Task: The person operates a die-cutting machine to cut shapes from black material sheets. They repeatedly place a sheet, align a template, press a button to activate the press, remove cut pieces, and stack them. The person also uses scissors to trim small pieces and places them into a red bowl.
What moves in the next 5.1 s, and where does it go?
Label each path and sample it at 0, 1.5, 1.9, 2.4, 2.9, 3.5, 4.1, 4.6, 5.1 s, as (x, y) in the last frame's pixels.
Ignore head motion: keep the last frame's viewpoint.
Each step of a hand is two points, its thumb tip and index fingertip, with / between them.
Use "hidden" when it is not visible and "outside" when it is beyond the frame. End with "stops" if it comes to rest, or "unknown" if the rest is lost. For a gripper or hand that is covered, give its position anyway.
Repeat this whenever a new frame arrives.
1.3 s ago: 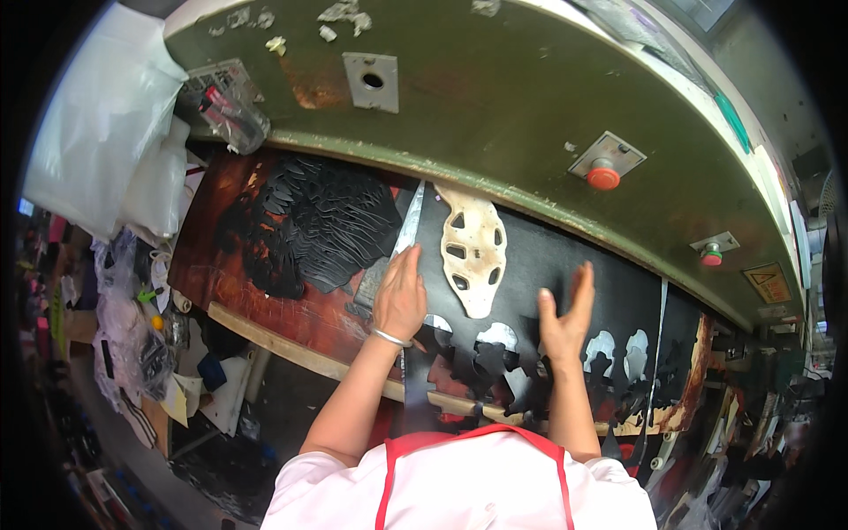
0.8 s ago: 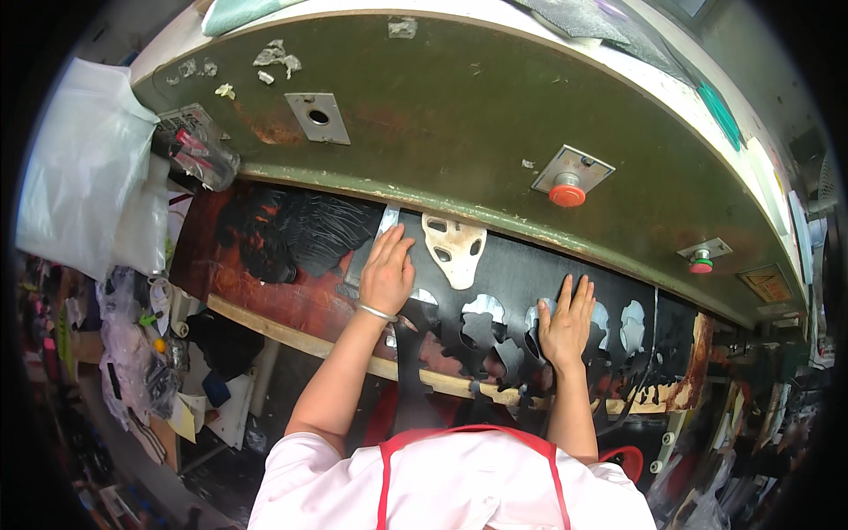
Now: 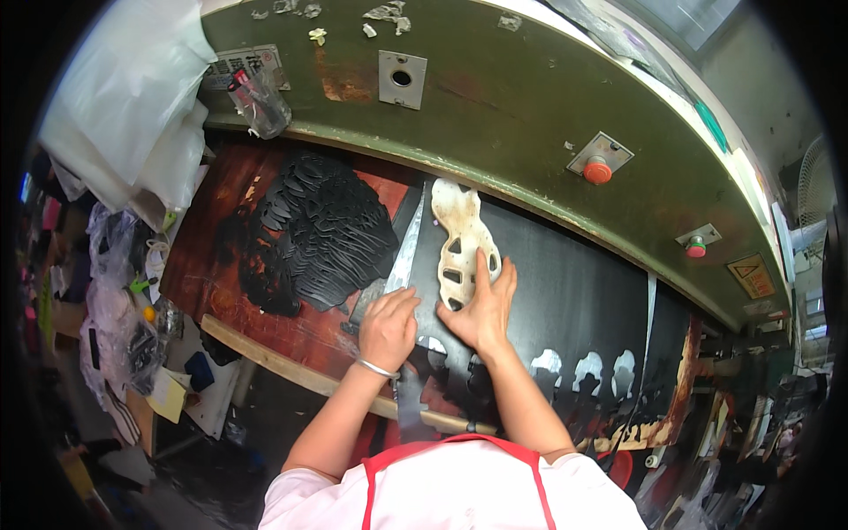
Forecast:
sole-shaped cutting die: (464, 241) (538, 409) (525, 406) (520, 404) (518, 396) (480, 287) (464, 270) (464, 277) (481, 247)
black material sheet: (537, 298) (537, 298) (537, 298) (537, 298) (537, 298) (537, 298) (537, 298) (527, 330) (528, 310)
red-brown sliding cutting board: (424, 305) (424, 305) (424, 305) (424, 305) (424, 305) (424, 305) (424, 305) (422, 326) (439, 314)
small purple foam piece: (436, 223) (546, 400) (547, 379) (533, 370) (527, 355) hidden hidden hidden hidden
left hand: (409, 313)/(415, 298) (530, 398)/(542, 389) (527, 376)/(534, 371) (514, 366)/(523, 364) (507, 357)/(521, 351) (446, 258)/(455, 250) (393, 209)/(374, 227) (398, 392)/(394, 378) (410, 322)/(398, 321)
right hand: (443, 302)/(481, 249) (575, 471)/(537, 418) (567, 465)/(517, 416) (565, 465)/(514, 409) (540, 461)/(508, 410) (464, 347)/(487, 303) (436, 333)/(460, 292) (447, 359)/(493, 301) (687, 295)/(711, 311)

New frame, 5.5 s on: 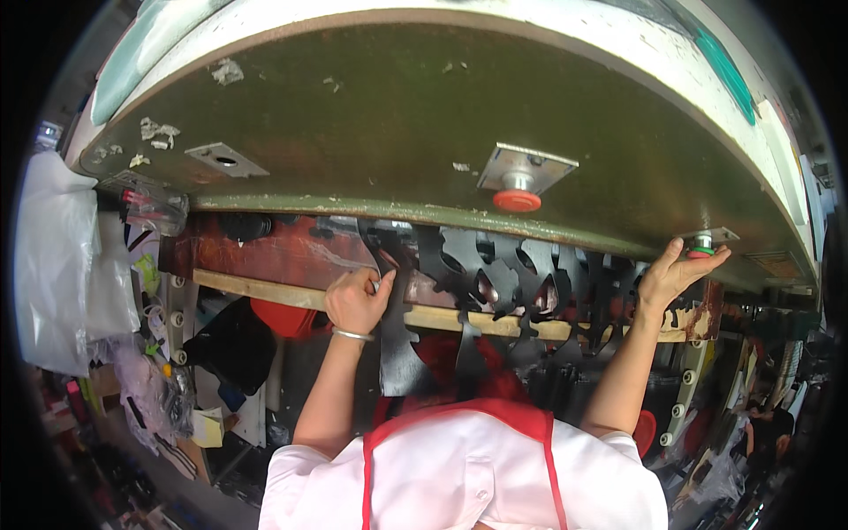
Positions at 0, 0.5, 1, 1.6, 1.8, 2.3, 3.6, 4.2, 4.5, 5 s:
sole-shaped cutting die: (418, 239) (418, 239) (402, 285) (453, 372) (475, 380) (464, 316) (477, 287) stops
black material sheet: (510, 278) (505, 268) (495, 307) (495, 307) (495, 307) (495, 307) (495, 307) (495, 307) (498, 229) (483, 257)
red-brown sliding cutting board: (431, 272) (430, 270) (396, 346) (396, 346) (396, 346) (396, 346) (443, 325) (528, 294) (493, 252) (461, 303)
left hand: (389, 272)/(375, 281) (382, 305)/(367, 309) (362, 317)/(358, 303) (372, 377)/(365, 360) (370, 374)/(364, 358) (363, 351)/(365, 334) (351, 343)/(344, 336) (331, 262)/(324, 261) (318, 252)/(316, 251) (317, 333)/(303, 317)
right hand: (675, 237)/(722, 255) (656, 297)/(651, 312) (398, 336)/(424, 270) (494, 411)/(484, 342) (495, 419)/(507, 349) (466, 362)/(497, 307) (626, 279)/(668, 272) (632, 247)/(673, 250) (620, 257)/(614, 263) (483, 319)/(537, 262)

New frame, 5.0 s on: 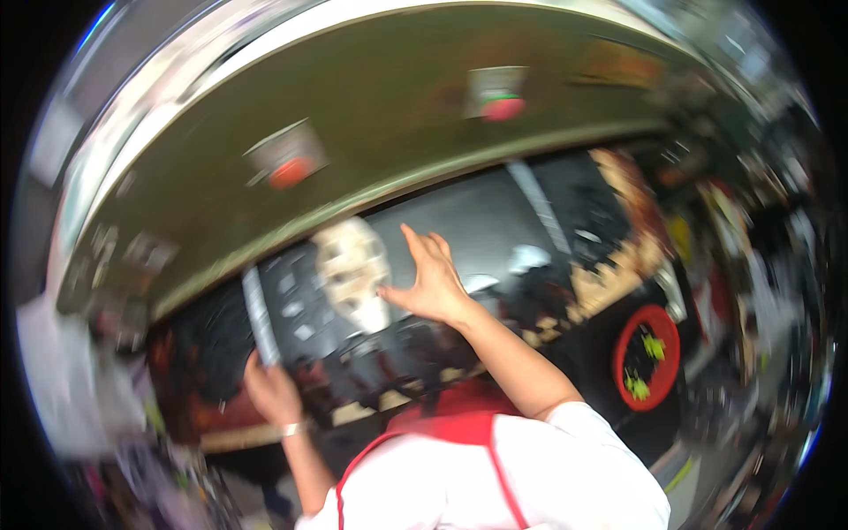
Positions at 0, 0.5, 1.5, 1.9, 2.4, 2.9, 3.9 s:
sole-shaped cutting die: (354, 272) (377, 236) (415, 207) (403, 189) (403, 189) (403, 189) (487, 205)
black material sheet: (411, 272) (411, 272) (411, 272) (411, 272) (393, 233) (404, 263) (401, 266)
red-brown sliding cutting board: (404, 311) (376, 291) (376, 291) (380, 266) (387, 241) (392, 274) (387, 292)
left hand: (273, 370)/(259, 360) (336, 317)/(324, 303) (296, 301)/(285, 282) (268, 279)/(266, 291) (256, 274)/(261, 288) (270, 341)/(280, 350) (428, 321)/(428, 285)
right hand: (385, 293)/(406, 224) (402, 290)/(411, 219) (413, 237)/(438, 170) (451, 84)/(523, 70) (528, 174)/(530, 188) (436, 223)/(456, 166) (494, 273)/(517, 214)

